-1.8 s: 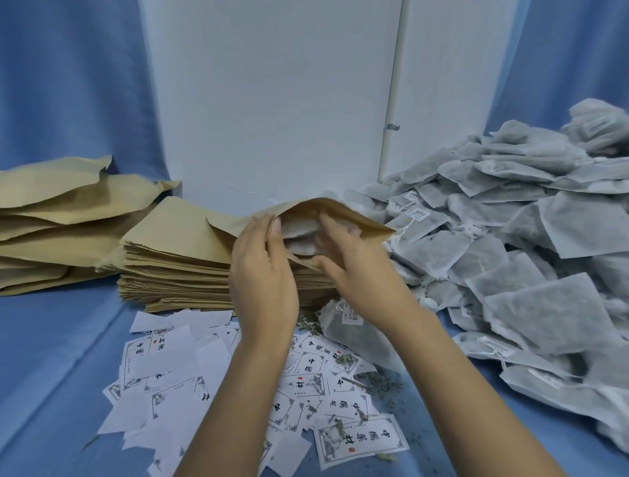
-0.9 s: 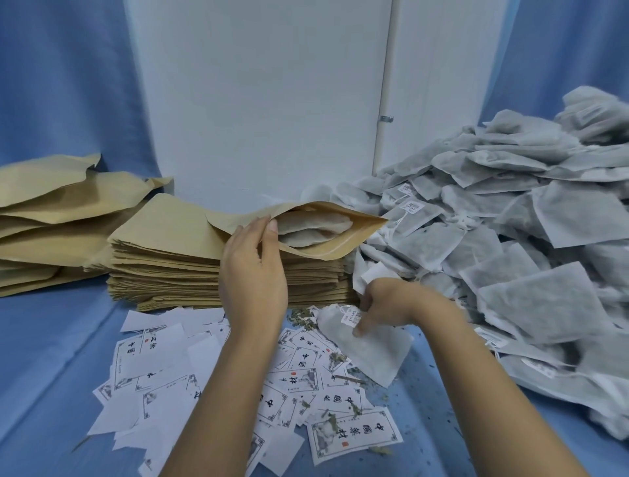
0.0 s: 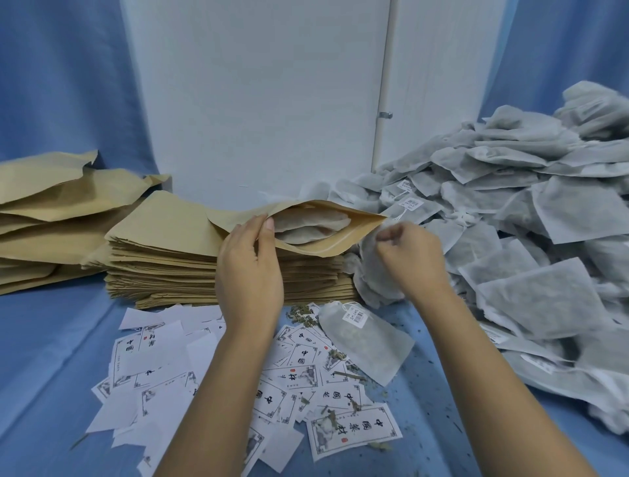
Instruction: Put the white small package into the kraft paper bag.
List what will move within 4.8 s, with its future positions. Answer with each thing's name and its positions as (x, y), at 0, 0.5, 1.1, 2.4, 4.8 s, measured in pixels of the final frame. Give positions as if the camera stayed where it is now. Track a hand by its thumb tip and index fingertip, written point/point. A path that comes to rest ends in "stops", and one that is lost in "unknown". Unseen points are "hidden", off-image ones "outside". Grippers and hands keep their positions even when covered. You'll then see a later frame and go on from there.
kraft paper bag: (296, 226) (291, 230) (292, 231) (286, 219) (279, 223)
white sachet with tag: (367, 341) (367, 341) (369, 360) hidden hidden
white sachet: (376, 268) (368, 315) (365, 318) hidden hidden
left hand: (263, 219)/(273, 213) (260, 223)/(266, 216) (263, 225)/(266, 217) (283, 233)/(281, 221) (275, 234)/(277, 222)
right hand: (386, 237)/(385, 247) (353, 295)/(355, 269) (341, 304)/(357, 297) (312, 216)/(306, 224) (288, 230)/(280, 234)

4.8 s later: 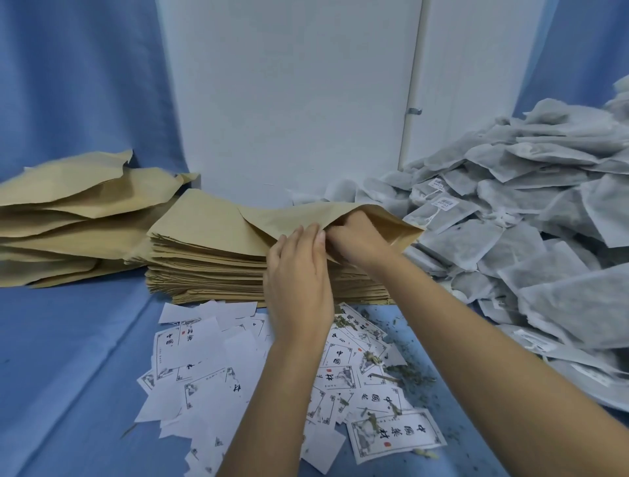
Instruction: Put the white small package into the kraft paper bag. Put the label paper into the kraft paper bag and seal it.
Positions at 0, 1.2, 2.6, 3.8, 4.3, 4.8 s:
kraft paper bag: (316, 222) (321, 229) (324, 232) (334, 228) (333, 232) (337, 235)
printed white label paper: hidden (336, 338) (329, 340) (339, 260) hidden hidden
left hand: (314, 233)/(313, 221) (290, 237)/(298, 223) (282, 248)/(295, 230) (321, 247)/(322, 244) (294, 249)/(300, 258) (337, 271)/(333, 282)
right hand: (323, 229)/(315, 233) (330, 297)/(321, 309) (323, 345)/(334, 323) (350, 257)/(343, 258) (322, 288)/(334, 328) (337, 264)/(355, 279)

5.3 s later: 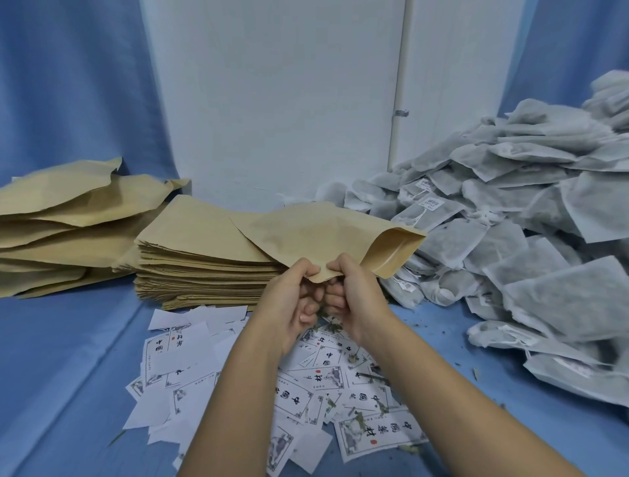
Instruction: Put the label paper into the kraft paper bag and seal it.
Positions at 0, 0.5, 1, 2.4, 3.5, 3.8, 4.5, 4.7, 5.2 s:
kraft paper bag: (322, 238) (321, 238) (324, 238) (280, 243) (270, 242) (275, 243) (308, 243) (308, 244) (313, 242)
left hand: (320, 274)/(324, 284) (311, 276)/(306, 278) (290, 266)/(290, 276) (311, 270)/(312, 282) (300, 269)/(308, 283) (302, 270)/(306, 286) (320, 270)/(320, 285) (317, 272)/(317, 281) (273, 272)/(266, 282)
right hand: (328, 266)/(337, 279) (338, 265)/(350, 278) (336, 268)/(340, 277) (338, 271)/(349, 283) (331, 268)/(343, 283) (334, 269)/(342, 282) (328, 269)/(336, 286) (320, 269)/(329, 290) (326, 275)/(327, 280)

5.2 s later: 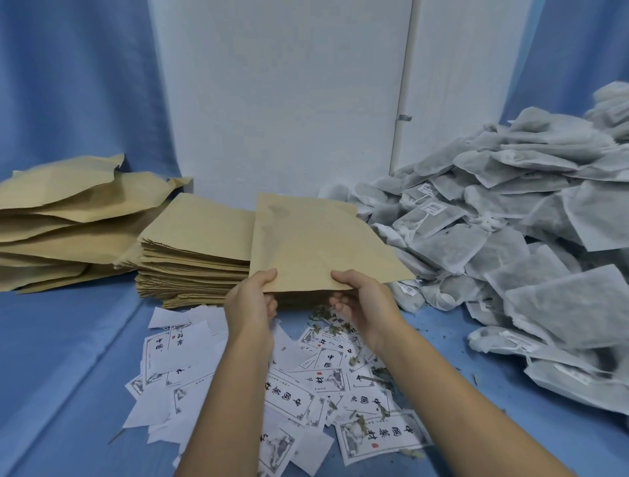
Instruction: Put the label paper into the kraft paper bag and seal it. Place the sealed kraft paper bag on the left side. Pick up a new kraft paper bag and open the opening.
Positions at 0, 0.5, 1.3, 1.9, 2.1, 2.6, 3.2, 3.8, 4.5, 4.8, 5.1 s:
kraft paper bag: (316, 244) (297, 245) (255, 231) (89, 134) (92, 163) (85, 164) stops
kraft paper bag: (200, 227) (200, 227) (200, 227) (200, 227) (200, 227) (200, 227) (249, 221) (209, 219) (268, 234) stops
left hand: (275, 272)/(269, 282) (229, 263)/(229, 274) (237, 251)/(230, 235) (68, 160)/(67, 152) (60, 181)/(69, 181) (119, 184)/(119, 174) (242, 283)/(262, 275) (191, 235)/(194, 210) (294, 265)/(299, 250) (285, 268)/(290, 261) (287, 261)/(299, 235)
right hand: (328, 277)/(329, 282) (330, 279)/(336, 278) (314, 272)/(311, 262) (142, 165)/(140, 165) (135, 182)/(131, 180) (146, 183)/(136, 172) (275, 253)/(274, 251) (319, 279)/(286, 254) (301, 272)/(292, 255) (291, 275)/(286, 257) (296, 278)/(295, 265)

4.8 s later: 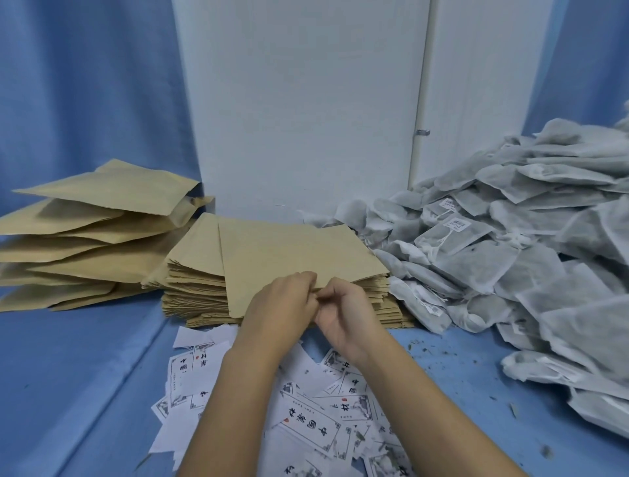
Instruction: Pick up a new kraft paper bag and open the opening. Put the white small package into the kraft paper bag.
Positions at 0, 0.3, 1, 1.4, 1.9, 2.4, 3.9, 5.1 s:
kraft paper bag: (293, 258) (297, 257) (299, 256) (310, 199) (290, 237) (302, 260) (358, 258) (332, 239)
pair of white sachets: hidden hidden hidden hidden (427, 309) (427, 309) (420, 294) (393, 297)
left hand: (307, 289)/(312, 281) (309, 281)/(321, 254) (252, 285)/(264, 258) (295, 253)/(305, 251) (284, 292)/(288, 277) (258, 264)/(236, 225) (285, 248)/(289, 238) (256, 243)/(259, 230)
right hand: (314, 296)/(308, 277) (318, 298)/(317, 285) (361, 278)/(355, 273) (315, 273)/(302, 223) (353, 282)/(323, 235) (362, 277)/(355, 238) (406, 314)/(401, 298) (399, 274)/(372, 260)

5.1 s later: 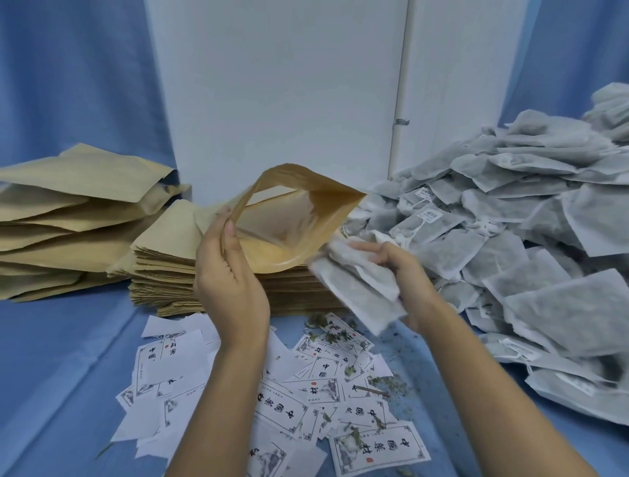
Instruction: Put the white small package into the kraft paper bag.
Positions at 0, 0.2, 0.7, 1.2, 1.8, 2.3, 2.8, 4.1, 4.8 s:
kraft paper bag: (287, 218) (279, 228) (278, 239) (287, 235) (307, 245) (307, 244) (306, 243) (304, 243) (297, 237)
pair of white sachets: (360, 281) (368, 278) (304, 254) (300, 247) (295, 235) (295, 235) (295, 235) (295, 235) hidden
pair of white sachets: hidden hidden hidden hidden (395, 264) (387, 259) (386, 260) (354, 322) hidden
left hand: (221, 228)/(227, 215) (231, 232)/(234, 219) (274, 242)/(274, 231) (279, 240)/(280, 233) (270, 235)/(282, 231) (251, 235)/(269, 228) (245, 234)/(264, 230) (265, 239)/(267, 231) (298, 244)/(295, 236)
right hand: (369, 260)/(343, 246) (364, 260)/(338, 249) (314, 249)/(305, 242) (293, 240)/(290, 253) (386, 283)/(380, 280) (381, 285)/(370, 269) (400, 265)/(397, 243) (348, 301)/(326, 286) (309, 224)/(310, 221)

